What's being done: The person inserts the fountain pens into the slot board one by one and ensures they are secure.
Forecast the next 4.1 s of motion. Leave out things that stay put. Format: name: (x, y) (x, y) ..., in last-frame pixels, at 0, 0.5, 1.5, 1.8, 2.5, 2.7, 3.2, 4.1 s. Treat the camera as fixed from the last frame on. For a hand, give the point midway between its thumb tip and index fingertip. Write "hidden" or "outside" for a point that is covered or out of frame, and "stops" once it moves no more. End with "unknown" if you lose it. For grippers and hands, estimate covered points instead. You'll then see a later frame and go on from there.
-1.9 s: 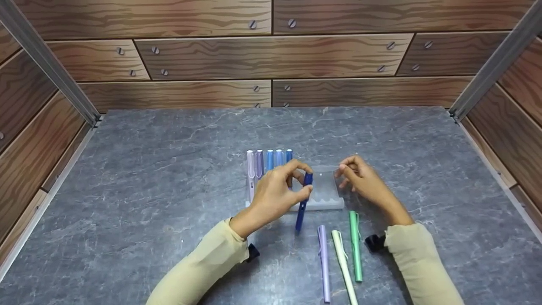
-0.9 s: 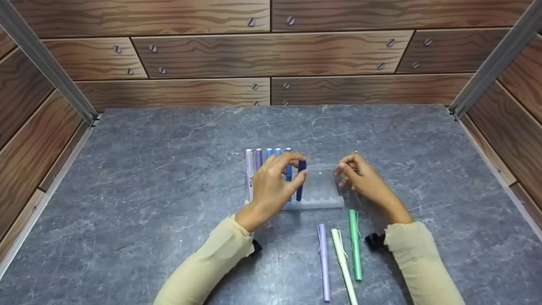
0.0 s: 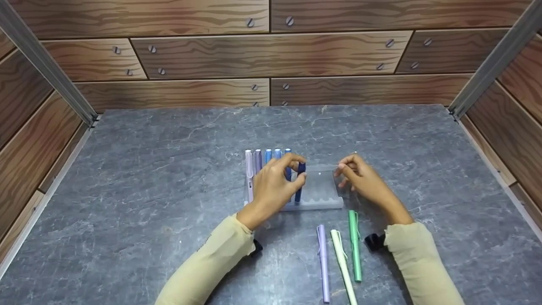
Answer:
left hand: (311, 171) (312, 167) (326, 201) (328, 214) (326, 229) (326, 231) (328, 234) (324, 236)

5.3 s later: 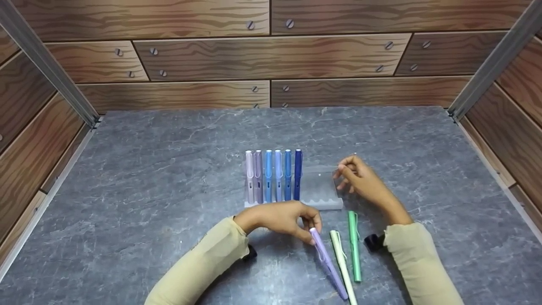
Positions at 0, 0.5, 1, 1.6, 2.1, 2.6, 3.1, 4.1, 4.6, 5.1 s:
lavender fountain pen: (329, 263) (334, 246) (332, 215) (324, 195) (321, 184) (316, 180) (309, 177) (308, 181) (309, 179) (307, 176)
left hand: (321, 240) (330, 227) (332, 196) (330, 177) (326, 170) (323, 167) (319, 163) (319, 167) (319, 163) (322, 171)

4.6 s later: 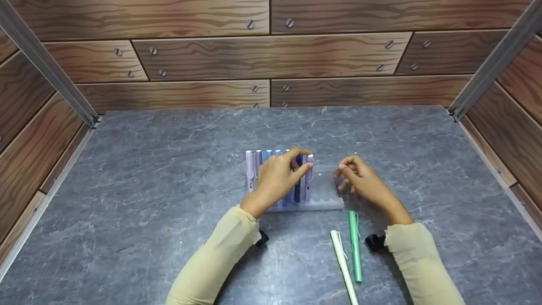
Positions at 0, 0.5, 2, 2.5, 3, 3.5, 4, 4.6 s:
left hand: (319, 163) (322, 170) (346, 226) (344, 236) (342, 238) stops

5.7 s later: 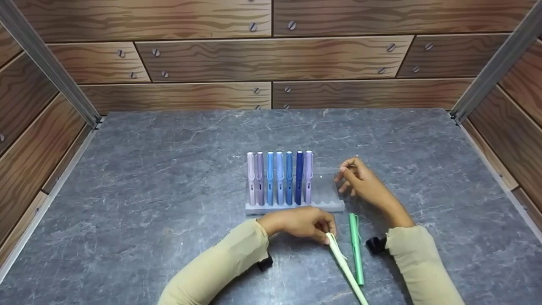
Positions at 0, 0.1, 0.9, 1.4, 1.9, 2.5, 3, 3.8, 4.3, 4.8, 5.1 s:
pale yellow-green fountain pen: (346, 269) (346, 272) (337, 281) (336, 279) (336, 279) (334, 278) (336, 278) (340, 277) (342, 270) (346, 254) (350, 239)
left hand: (336, 241) (336, 241) (328, 251) (320, 255) (318, 257) (317, 256) (317, 255) (322, 253) (330, 244) (333, 230) (336, 216)

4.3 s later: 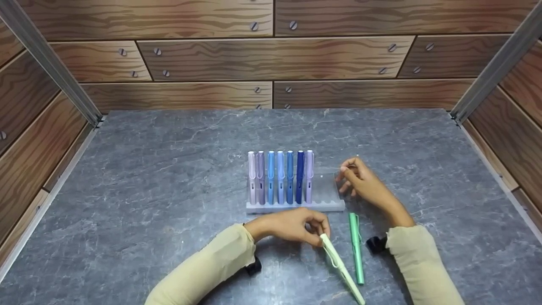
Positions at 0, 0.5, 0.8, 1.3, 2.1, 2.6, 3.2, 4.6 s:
pale yellow-green fountain pen: (342, 269) (346, 253) (350, 238) (345, 219) (331, 197) (324, 188) (317, 182) (320, 181)
left hand: (330, 243) (333, 230) (336, 215) (336, 200) (331, 184) (327, 178) (323, 174) (328, 166)

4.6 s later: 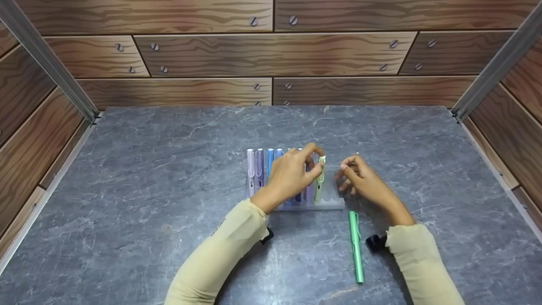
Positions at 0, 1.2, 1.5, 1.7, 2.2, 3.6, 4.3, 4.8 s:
left hand: (328, 164) (340, 182) (350, 195) (352, 201) (357, 213) (360, 229) (351, 234) (353, 237)

